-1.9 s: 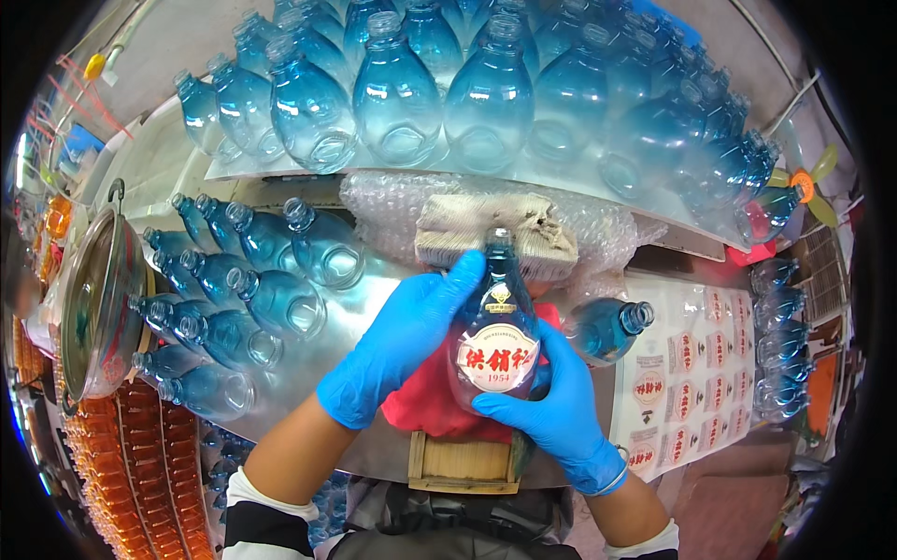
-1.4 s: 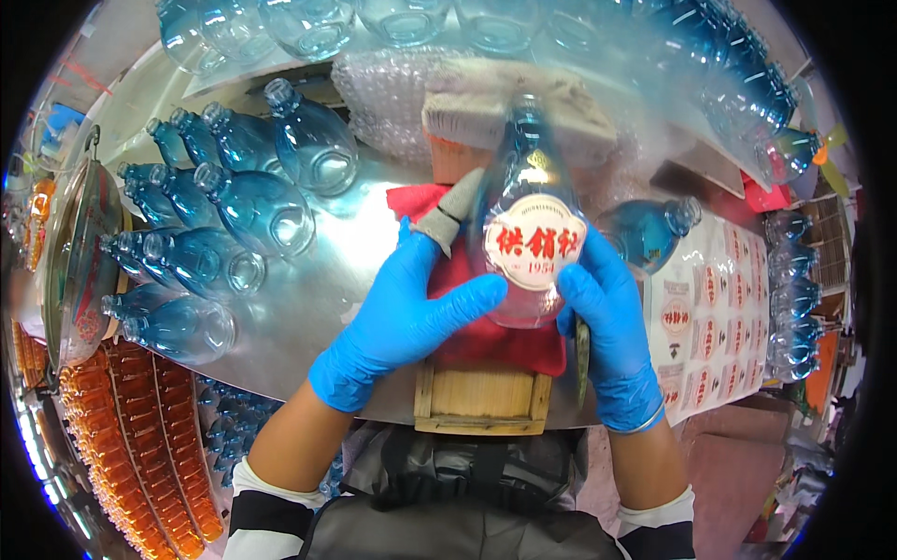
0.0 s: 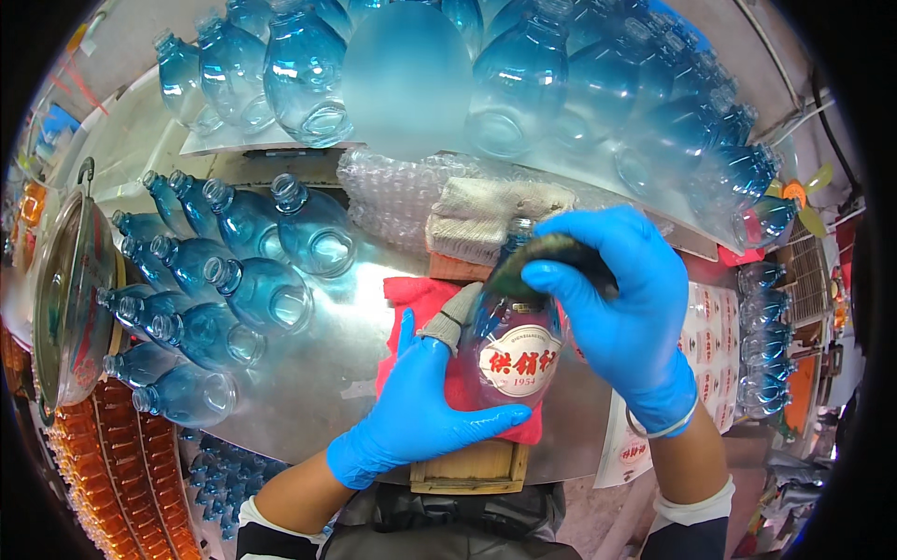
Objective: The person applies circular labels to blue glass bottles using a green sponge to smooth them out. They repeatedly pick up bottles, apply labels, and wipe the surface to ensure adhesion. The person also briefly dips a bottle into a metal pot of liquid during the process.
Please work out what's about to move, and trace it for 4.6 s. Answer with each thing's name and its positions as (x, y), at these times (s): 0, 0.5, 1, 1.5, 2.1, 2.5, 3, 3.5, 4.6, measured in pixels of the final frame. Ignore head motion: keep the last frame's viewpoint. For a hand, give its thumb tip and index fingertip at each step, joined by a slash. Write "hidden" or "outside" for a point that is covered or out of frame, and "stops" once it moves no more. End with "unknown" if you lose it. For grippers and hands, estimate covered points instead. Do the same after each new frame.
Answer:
blue glass bottle with round label: (514, 336) (506, 330) (507, 330) (511, 336) (498, 337) (496, 335) (496, 337) (501, 329) (500, 326)
flat green scraper sponge: (547, 266) (634, 233) (620, 370) (585, 466) (533, 434) (541, 421) (548, 429) (551, 431) (565, 429)
left hand: (522, 414)/(474, 288) (505, 409)/(506, 326) (499, 363)/(471, 278) (492, 364)/(478, 276) (490, 360)/(470, 293) (482, 348)/(458, 283) (482, 353)/(464, 293) (485, 337)/(465, 277) (478, 365)/(463, 277)
right hand: (539, 274)/(548, 233) (647, 228)/(657, 204) (609, 318)/(623, 281) (628, 394)/(597, 406) (525, 361)/(530, 287) (536, 343)/(524, 284) (521, 354)/(512, 292) (541, 334)/(521, 280) (537, 365)/(532, 292)

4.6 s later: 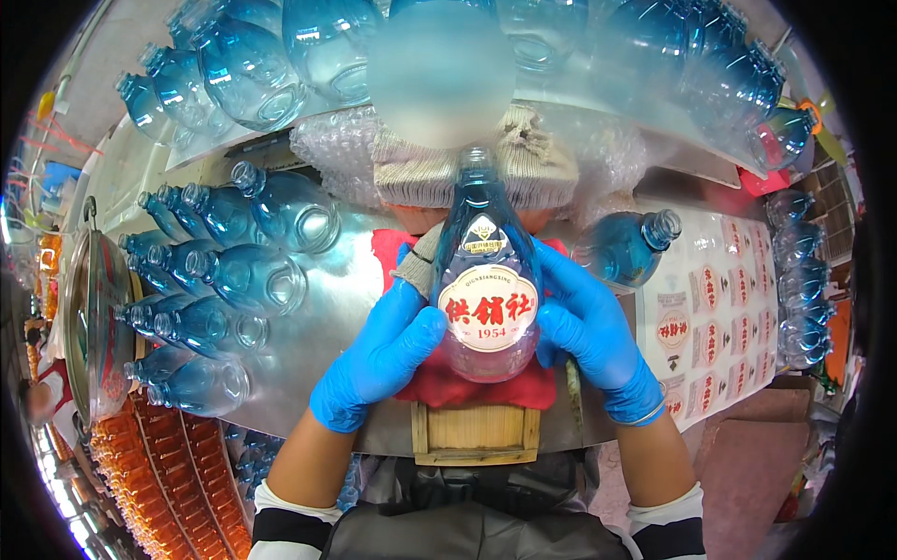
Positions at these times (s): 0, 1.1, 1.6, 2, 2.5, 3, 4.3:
blue glass bottle with round label: (486, 277) (489, 268) (490, 266) (498, 279) (504, 276) (488, 285) (485, 276)
flat green scraper sponge: (573, 392) (557, 405) (573, 394) (586, 372) (515, 409) (565, 345) (452, 389)
left hand: (456, 323)/(447, 230) (472, 362)/(441, 238) (465, 357)/(441, 235) (505, 371)/(416, 232) (497, 361)/(427, 250) (484, 373)/(474, 304) (507, 241)/(494, 234)
right hand: (530, 318)/(525, 237) (510, 355)/(530, 242) (525, 329)/(526, 238) (605, 333)/(596, 331) (522, 440)/(490, 430) (559, 335)/(592, 324) (515, 410)/(471, 400)

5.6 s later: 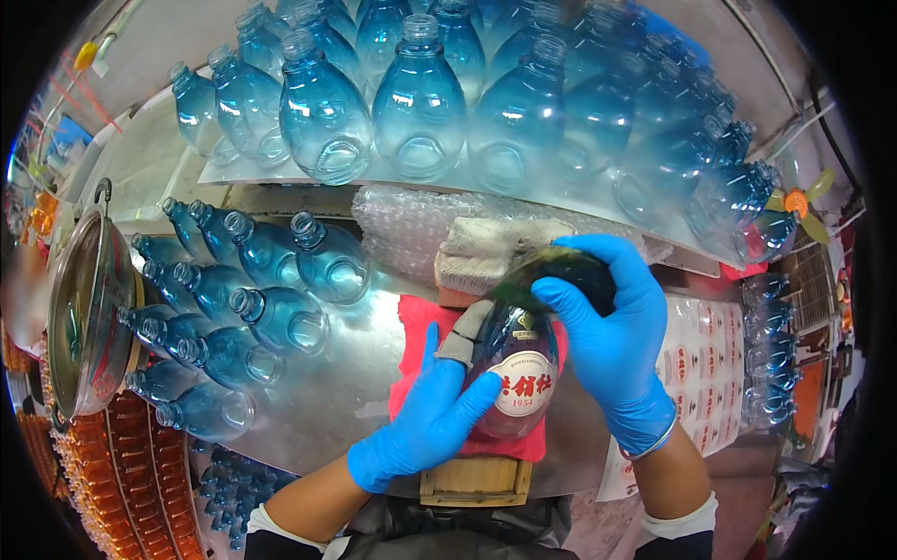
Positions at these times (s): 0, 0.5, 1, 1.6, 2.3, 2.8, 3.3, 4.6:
flat green scraper sponge: (558, 277) (532, 452) (548, 445) (539, 450) (553, 442) (551, 442) (546, 433) (546, 448)
left hand: (498, 377)/(481, 307) (501, 369)/(483, 309) (481, 352)/(474, 314) (487, 373)/(474, 306) (488, 378)/(470, 311) (488, 361)/(481, 313) (484, 331)/(483, 306) (483, 380)/(477, 304)
right hand: (552, 280)/(569, 251) (526, 374)/(527, 317) (541, 361)/(518, 316) (529, 388)/(531, 312) (544, 366)/(528, 307) (534, 369)/(514, 316) (543, 352)/(521, 312) (544, 386)/(538, 307)

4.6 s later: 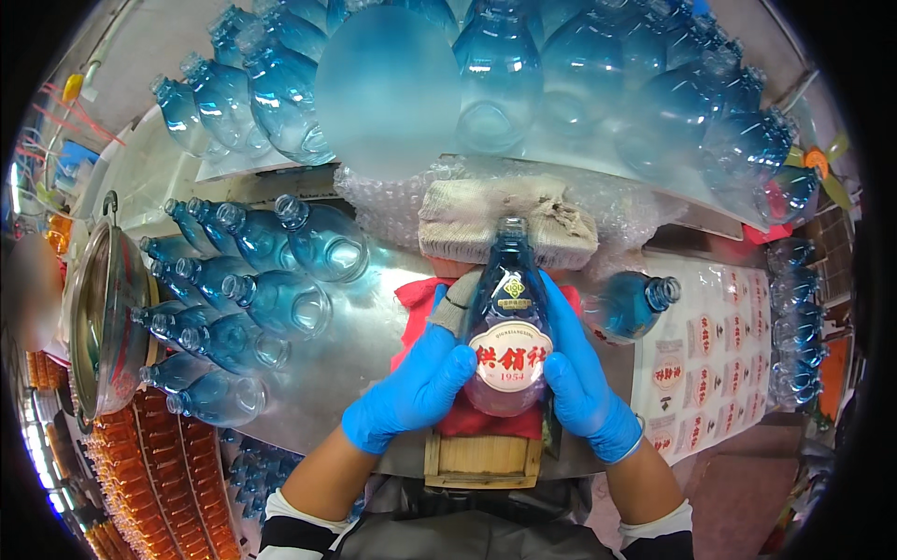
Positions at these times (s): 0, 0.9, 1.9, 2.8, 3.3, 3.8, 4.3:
flat green scraper sponge: (551, 427) (586, 367) (605, 338) (593, 398) (576, 412) (544, 264) (544, 411)
left hand: (477, 352)/(476, 273) (495, 399)/(459, 304) (489, 402)/(466, 290) (524, 296)/(509, 307) (525, 279)/(525, 302) (513, 319)/(508, 279) (496, 322)/(494, 283)
right hand: (545, 359)/(540, 272) (586, 357)/(596, 343) (623, 319)/(631, 313) (614, 304)/(586, 343) (555, 418)/(569, 383) (544, 274)/(544, 228) (534, 322)/(567, 345)

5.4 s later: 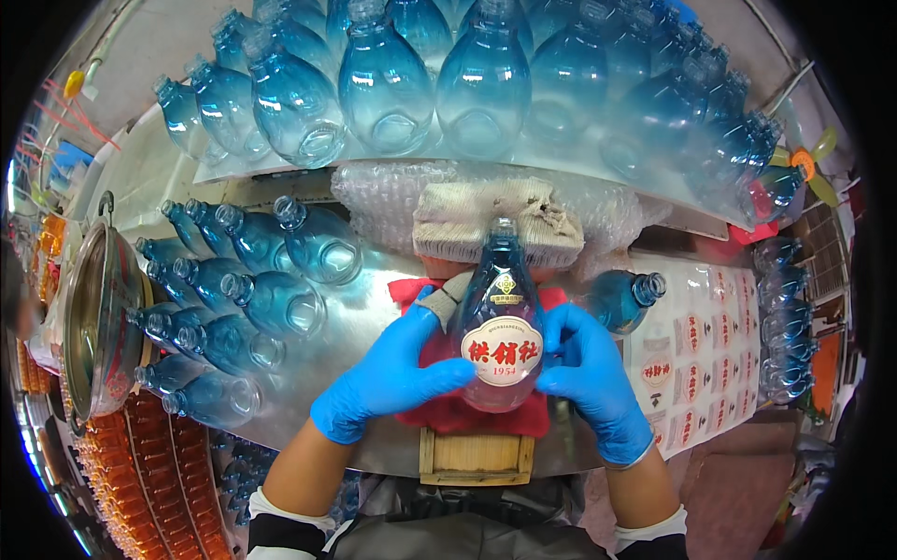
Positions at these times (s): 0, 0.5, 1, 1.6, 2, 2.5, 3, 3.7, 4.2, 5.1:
flat green scraper sponge: hidden (582, 408) (557, 427) (522, 438) (549, 433) (554, 429) (579, 397) (556, 427) (548, 419) (548, 400)
left hand: (477, 362)/(471, 277) (470, 372)/(478, 283) (477, 373)/(464, 275) (485, 395)/(460, 282) (490, 409)/(457, 274) (471, 371)/(458, 278) (474, 380)/(450, 284) (483, 367)/(467, 275) (472, 364)/(457, 283) (465, 329)/(469, 286)
right hand: (523, 372)/(550, 346) (523, 369)/(545, 336) (533, 363)/(545, 362) (491, 371)/(542, 308) (507, 368)/(533, 298) (520, 366)/(535, 290) (583, 343)/(563, 337) (524, 366)/(548, 361) (521, 356)/(538, 337) (536, 324)/(539, 329)

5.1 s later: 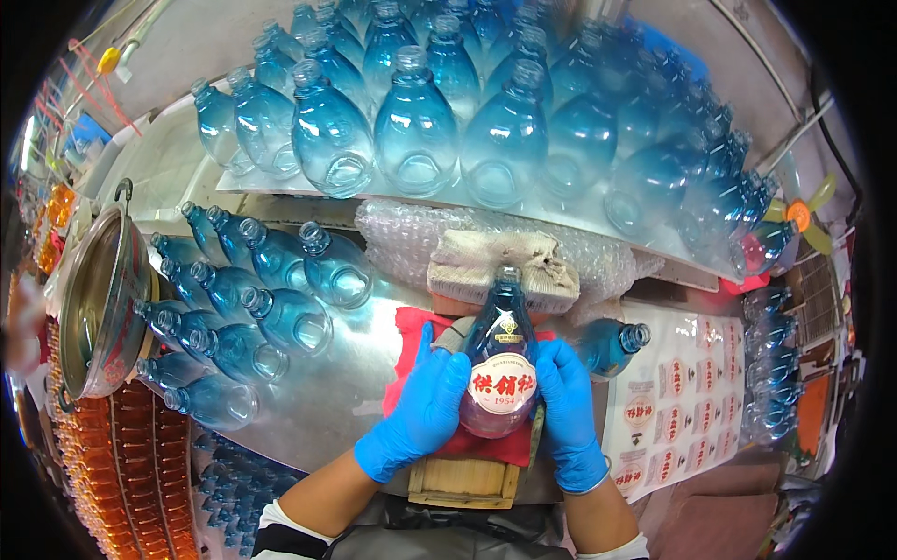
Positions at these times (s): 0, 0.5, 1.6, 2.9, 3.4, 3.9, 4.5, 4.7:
flat green scraper sponge: (537, 431) (547, 428) (555, 372) (568, 370) (574, 367) (578, 390) (568, 360) (576, 353)
left hand: (467, 360)/(472, 322) (488, 359)/(486, 331) (489, 429)/(462, 341) (490, 429)/(493, 343) (492, 428)/(472, 336) (484, 425)/(472, 343) (493, 434)/(475, 340) (497, 426)/(457, 336)
right hand: (531, 361)/(533, 366) (531, 359)/(540, 366) (554, 363)/(570, 349) (570, 355)/(586, 340) (577, 351)/(589, 344) (580, 377)/(594, 363) (561, 346)/(579, 333) (568, 341)/(587, 330)

